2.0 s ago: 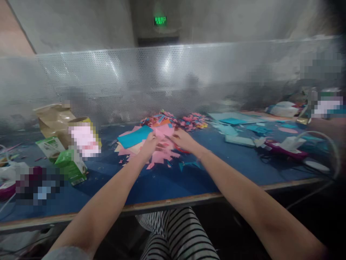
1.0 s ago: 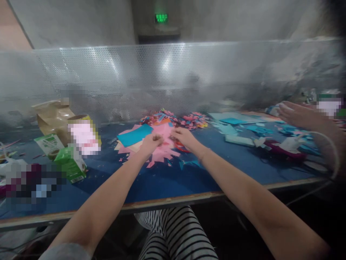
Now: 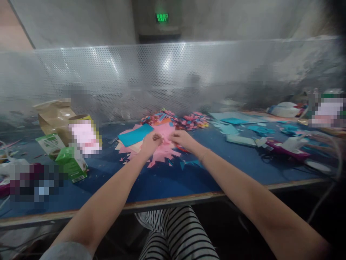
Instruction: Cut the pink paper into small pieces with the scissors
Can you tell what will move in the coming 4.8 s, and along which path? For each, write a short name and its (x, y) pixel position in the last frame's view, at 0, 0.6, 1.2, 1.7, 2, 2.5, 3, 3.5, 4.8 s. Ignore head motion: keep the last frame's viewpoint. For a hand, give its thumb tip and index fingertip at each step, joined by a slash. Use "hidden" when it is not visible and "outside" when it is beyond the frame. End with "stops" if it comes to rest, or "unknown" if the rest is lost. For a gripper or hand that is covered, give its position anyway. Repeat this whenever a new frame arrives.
left hand: (163, 140)/(162, 139) (165, 139)/(164, 135) (167, 141)/(164, 137) (164, 140)/(164, 137) (166, 136)/(165, 136) (166, 139)/(162, 138) (164, 139)/(159, 135) (170, 139)/(167, 140) (167, 138)/(165, 139)
right hand: (167, 138)/(171, 142) (169, 136)/(172, 138) (168, 140)/(167, 137) (173, 138)/(169, 135) (171, 138)/(167, 135) (174, 138)/(168, 134) (170, 136)/(169, 132) (168, 137)/(168, 138) (167, 138)/(169, 133)

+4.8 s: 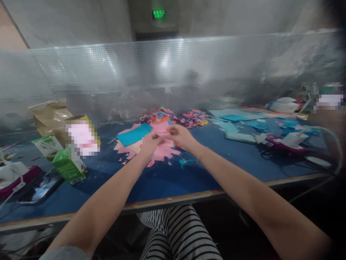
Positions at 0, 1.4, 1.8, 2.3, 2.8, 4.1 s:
left hand: (166, 136)/(164, 137) (163, 133)/(160, 135) (160, 132)/(159, 134) (156, 129)/(156, 134) (169, 139)/(164, 143) (166, 140)/(162, 144)

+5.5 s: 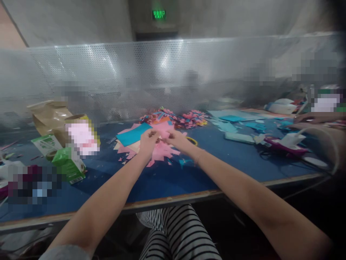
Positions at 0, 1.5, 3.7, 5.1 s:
pink paper sheet: (162, 133) (158, 132) (149, 125) (150, 125)
red and yellow scissors: (183, 144) (178, 143) (167, 138) (167, 140)
left hand: (162, 132)/(159, 133) (160, 132)/(160, 138) (154, 126)/(154, 131) (157, 129)/(158, 133)

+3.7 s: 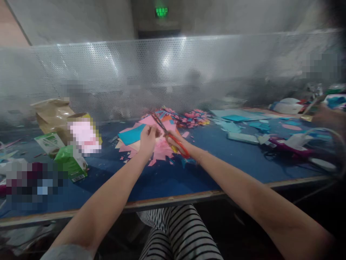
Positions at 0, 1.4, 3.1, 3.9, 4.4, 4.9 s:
pink paper sheet: (151, 123) (153, 124) (151, 123) (151, 123) (150, 125) (161, 130)
red and yellow scissors: (170, 137) (170, 138) (170, 138) (170, 137) (172, 134) (179, 142)
left hand: (156, 125)/(157, 130) (159, 128)/(160, 132) (156, 125)/(158, 130) (156, 125)/(157, 130) (156, 126)/(157, 130) (161, 137)/(161, 141)
right hand: (167, 139)/(165, 137) (166, 140)/(162, 138) (165, 139)/(164, 139) (165, 138)/(164, 141) (167, 137)/(168, 134) (173, 134)/(173, 130)

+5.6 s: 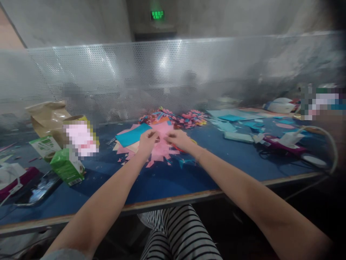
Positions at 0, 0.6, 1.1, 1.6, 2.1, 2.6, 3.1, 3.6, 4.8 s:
left hand: (159, 133)/(159, 134) (158, 134)/(157, 136) (156, 133)/(156, 134) (161, 136)/(161, 140) (160, 138)/(160, 136) (164, 139)/(163, 134) (161, 137)/(161, 134) (161, 140)/(161, 134) (163, 135)/(161, 133)
right hand: (165, 139)/(167, 143) (164, 140)/(167, 143) (163, 140)/(166, 143) (163, 136)/(169, 141) (164, 136)/(166, 140) (165, 136)/(169, 139) (166, 137)/(165, 134) (165, 141)/(171, 139) (166, 134)/(165, 134)

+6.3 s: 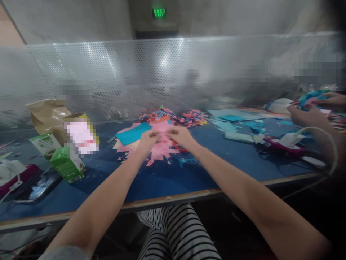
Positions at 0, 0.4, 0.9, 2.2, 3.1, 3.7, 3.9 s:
right hand: (166, 134)/(165, 135) (165, 136)/(165, 136) (165, 136)/(168, 139) (166, 134)/(172, 138) (169, 137)/(166, 134) stops

